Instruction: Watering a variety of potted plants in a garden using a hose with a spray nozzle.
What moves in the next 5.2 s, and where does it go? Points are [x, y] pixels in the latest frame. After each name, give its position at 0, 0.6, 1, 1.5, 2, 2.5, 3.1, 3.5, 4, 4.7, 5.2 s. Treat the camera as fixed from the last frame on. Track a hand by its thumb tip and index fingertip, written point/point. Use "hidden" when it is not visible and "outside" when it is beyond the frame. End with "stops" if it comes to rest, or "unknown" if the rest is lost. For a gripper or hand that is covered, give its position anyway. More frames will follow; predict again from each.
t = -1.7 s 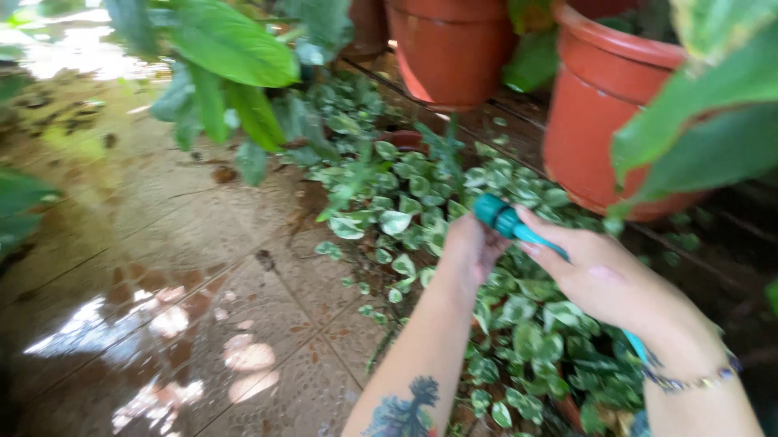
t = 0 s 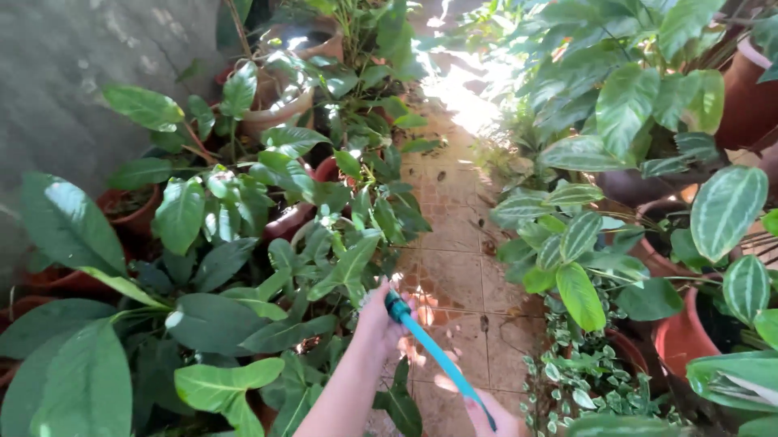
teal garden hose with nozzle: [401, 312] [305, 348] [282, 337] [244, 321] [265, 325] [258, 332] [255, 334] [257, 338] [249, 338] [232, 324] [283, 328]
left hand: [389, 281]/[397, 288] [283, 326]/[310, 325] [279, 314]/[289, 310] [254, 314]/[267, 311] [269, 316]/[282, 312] [277, 327]/[285, 329] [271, 328]/[271, 322] [259, 331]/[267, 328] [205, 353]/[215, 347] [196, 350]/[209, 343] [235, 347]/[250, 344]
right hand: [467, 395]/[457, 396] [376, 426]/[371, 436] [284, 363]/[286, 350] [243, 341]/[261, 331] [262, 344]/[284, 336] [259, 349]/[280, 343] [253, 350]/[275, 346] [256, 354]/[276, 352] [252, 353]/[269, 349] [228, 338]/[252, 334] [286, 344]/[302, 341]

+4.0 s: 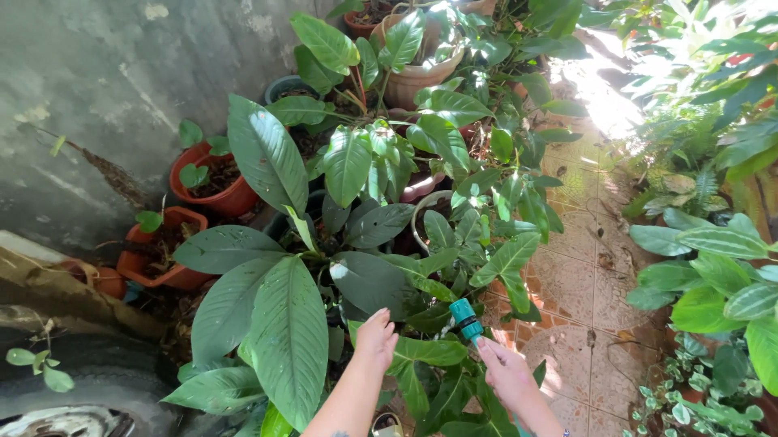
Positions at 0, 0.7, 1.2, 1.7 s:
teal garden hose with nozzle: [467, 320] [452, 302] [494, 316] [422, 351]
left hand: [386, 315]/[387, 309] [385, 311]/[386, 305] [427, 319]/[429, 317] [410, 352]/[413, 350]
right hand: [483, 340]/[479, 335] [460, 319]/[464, 315] [508, 337]/[506, 333] [440, 365]/[431, 363]

